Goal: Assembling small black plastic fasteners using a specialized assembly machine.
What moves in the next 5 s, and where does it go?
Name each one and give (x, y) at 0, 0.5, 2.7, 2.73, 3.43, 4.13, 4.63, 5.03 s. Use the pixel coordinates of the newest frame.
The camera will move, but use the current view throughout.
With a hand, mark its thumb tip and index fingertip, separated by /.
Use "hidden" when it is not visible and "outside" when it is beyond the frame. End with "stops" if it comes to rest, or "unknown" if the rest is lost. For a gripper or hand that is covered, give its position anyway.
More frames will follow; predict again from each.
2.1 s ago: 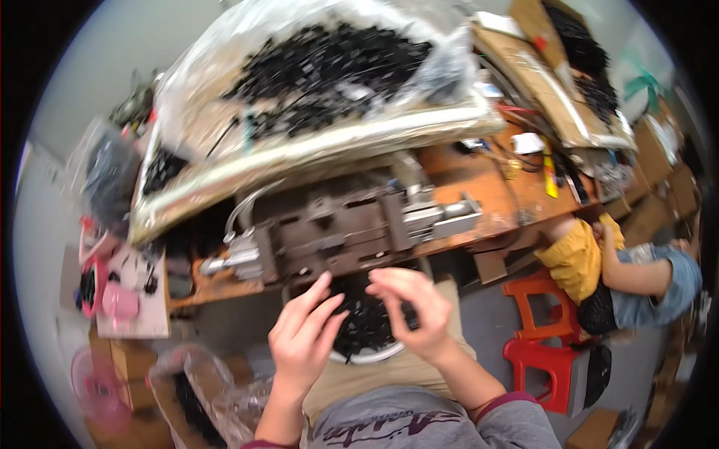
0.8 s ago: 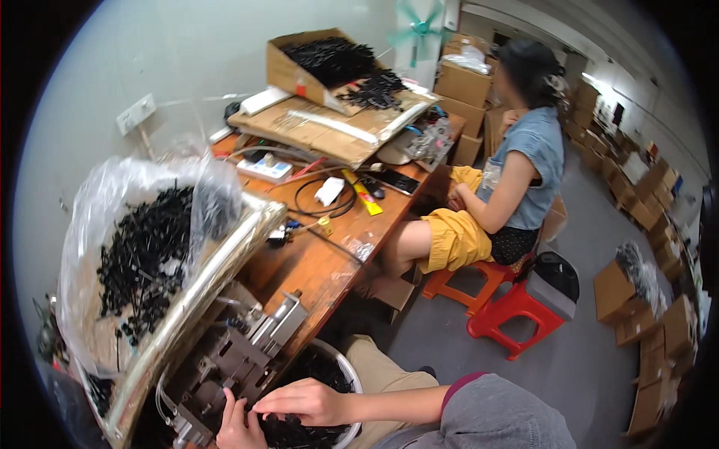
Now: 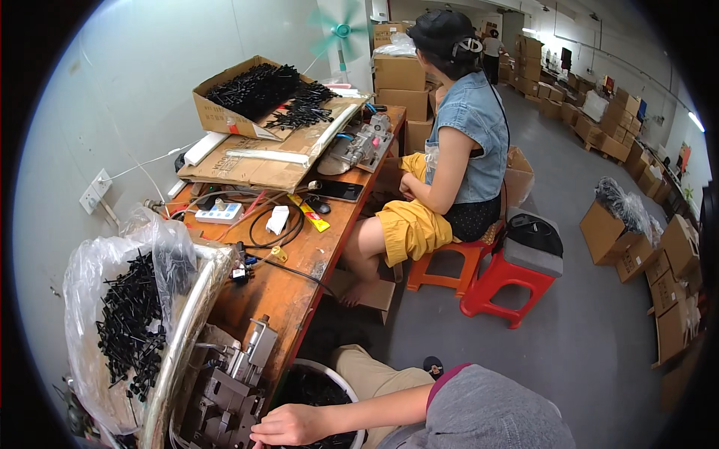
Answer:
black plastic fastener: hidden hidden (246, 424) (246, 425) (218, 417) (216, 437) hidden hidden
bunch of black fasteners: hidden hidden hidden hidden hidden hidden (144, 352) (126, 330)
left hand: outside/(256, 441) outside (264, 432)/(251, 429) (264, 432)/(251, 429) outside/(321, 445) (334, 440)/(305, 426) (340, 440)/(318, 427) (337, 440)/(314, 428)
right hand: (271, 441)/(257, 433) (274, 446)/(251, 439) (283, 441)/(270, 434) (282, 441)/(269, 434) (264, 432)/(253, 428) (181, 405)/(169, 394) (151, 352)/(145, 347) (136, 341)/(131, 327)

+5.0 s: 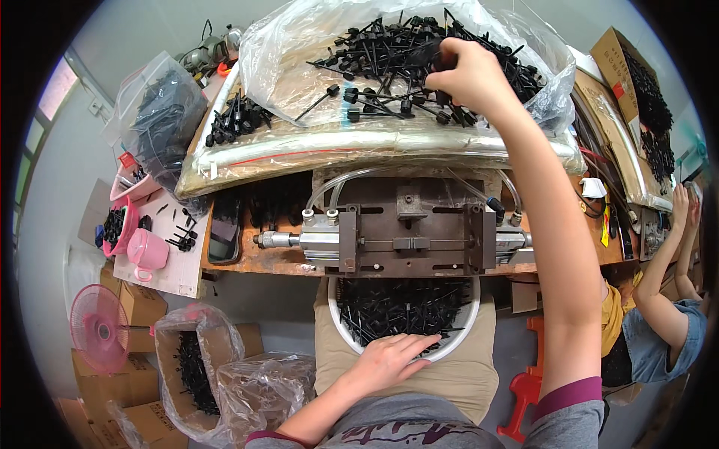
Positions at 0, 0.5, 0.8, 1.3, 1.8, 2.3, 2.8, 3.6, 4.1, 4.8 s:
bunch of black fasteners: (433, 58) (498, 55) (511, 149) (443, 302) (466, 291) (499, 249) (490, 272) (489, 259) (489, 249) hidden
black plastic fastener: hidden hidden hidden hidden (432, 302) (411, 251) (408, 236) hidden hidden hidden
left hand: (428, 362)/(437, 336) (429, 362)/(440, 335) (417, 328)/(417, 301) (426, 333)/(423, 299) (430, 335)/(427, 310) (414, 306)/(412, 292) (408, 290)/(409, 275) (428, 303)/(429, 287) (403, 299)/(403, 279) (402, 314)/(401, 296)
right hand: (431, 78)/(438, 64) (479, 44)/(481, 48) (479, 155)/(478, 138) (435, 310)/(428, 290) (450, 296)/(453, 283) (496, 254)/(502, 229) (481, 278)/(491, 256) (435, 321)/(452, 298) (475, 242)/(508, 218) (419, 96)/(422, 96)

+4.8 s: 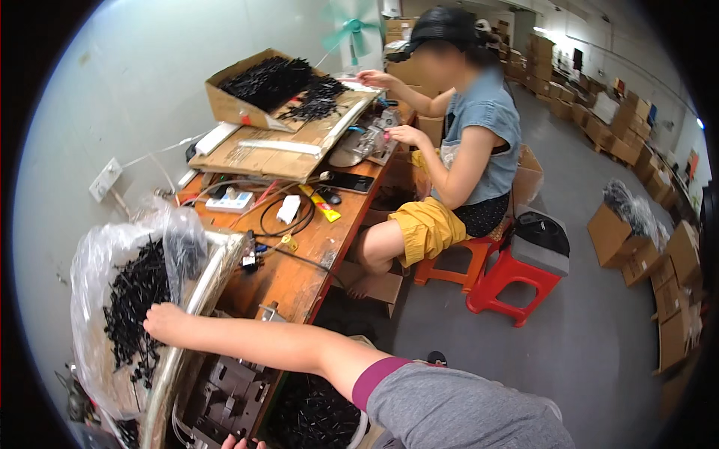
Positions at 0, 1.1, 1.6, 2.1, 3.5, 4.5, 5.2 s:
bunch of black fasteners: hidden hidden hidden hidden (139, 361) (106, 365) (229, 439)
left hand: (259, 443)/(242, 439) (298, 443)/(281, 439) outside outside (148, 380)/(146, 367) (106, 361)/(110, 358) (238, 441)/(238, 437)
right hand: (157, 331)/(158, 328) (236, 389)/(237, 395) (96, 422)/(89, 415) (124, 429)/(123, 425) (279, 440)/(278, 440) (286, 443)/(282, 442) outside/(254, 448)

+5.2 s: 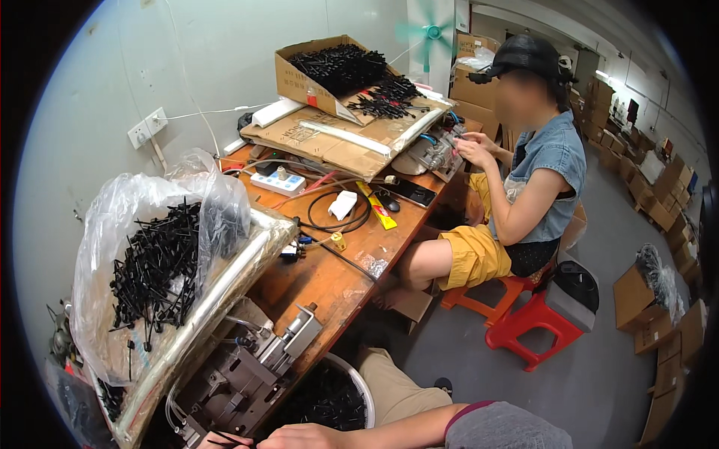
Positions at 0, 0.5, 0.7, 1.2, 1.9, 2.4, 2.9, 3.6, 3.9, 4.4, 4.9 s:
bunch of black fasteners: (233, 440) (245, 446) outside outside outside outside outside outside outside (241, 448) outside
black plastic fastener: hidden hidden hidden hidden (250, 405) (234, 395) (235, 394) hidden hidden hidden hidden
left hand: (242, 443)/(244, 440) outside outside outside outside outside outside/(242, 447) outside/(250, 440) outside/(244, 442) outside/(248, 438) outside/(257, 441)
right hand: outside outside outside outside (285, 441)/(270, 431) (273, 421)/(259, 415) (272, 420)/(260, 415) outside (278, 423)/(266, 418) (276, 419)/(260, 413) outside

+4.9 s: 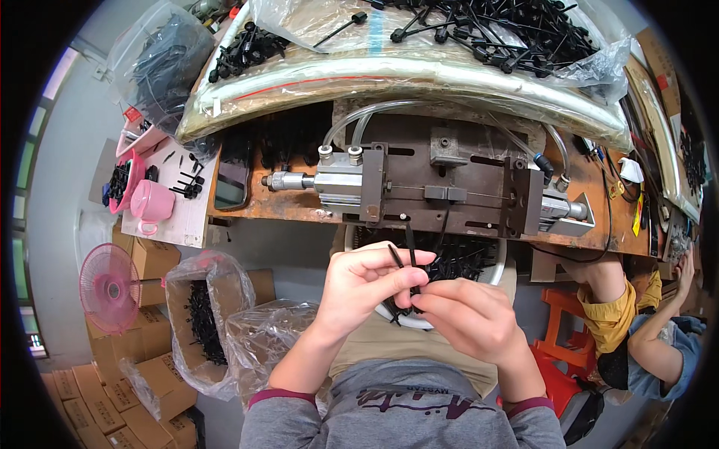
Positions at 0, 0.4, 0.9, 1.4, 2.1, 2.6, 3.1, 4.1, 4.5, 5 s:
white round basket of black fasteners: (427, 275) (427, 275) (427, 275) (427, 275) (427, 275) (427, 275) (427, 275) (418, 262) (414, 251) (415, 262)
black plastic fastener: (412, 258) (448, 189) (448, 182) (439, 235) hidden hidden hidden hidden hidden hidden
black plastic fastener: hidden (393, 246) (404, 251) (453, 280) (454, 287) (452, 233) (444, 182) hidden hidden hidden
left hand: (414, 275)/(422, 259) (396, 264)/(408, 250) (407, 276)/(410, 219) (435, 332)/(443, 310) (436, 337)/(441, 314) (438, 291)/(443, 271) (442, 246)/(442, 229) (357, 280)/(341, 264) (346, 247)/(334, 231) (350, 214)/(347, 203)
right hand: (427, 314)/(426, 292) (451, 250)/(450, 235) (452, 244)/(449, 230) (474, 240)/(443, 238) (473, 254)/(460, 260) (462, 266)/(457, 251) (467, 306)/(468, 298) (495, 289)/(505, 277) (498, 253)/(502, 243) (482, 298)/(482, 300)

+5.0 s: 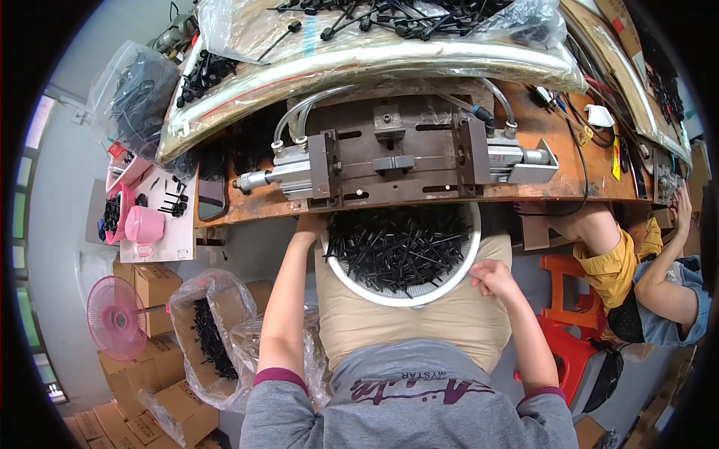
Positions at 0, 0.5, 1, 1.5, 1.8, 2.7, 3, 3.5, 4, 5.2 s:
left hand: (330, 211)/(326, 201) (329, 274)/(326, 275) (374, 297)/(382, 281) (396, 295)/(411, 279) (398, 297)/(413, 280) (393, 292)/(398, 262) (394, 285)/(405, 259) (393, 266)/(405, 251) (309, 176)/(311, 144) (371, 46)/(357, 35)
right hand: (472, 271)/(473, 273) (505, 213)/(503, 211) (410, 32)/(401, 24) (367, 34)/(367, 33) (358, 29)/(360, 27) (589, 241)/(607, 240) (579, 246)/(604, 244) (567, 235)/(595, 231) unknown

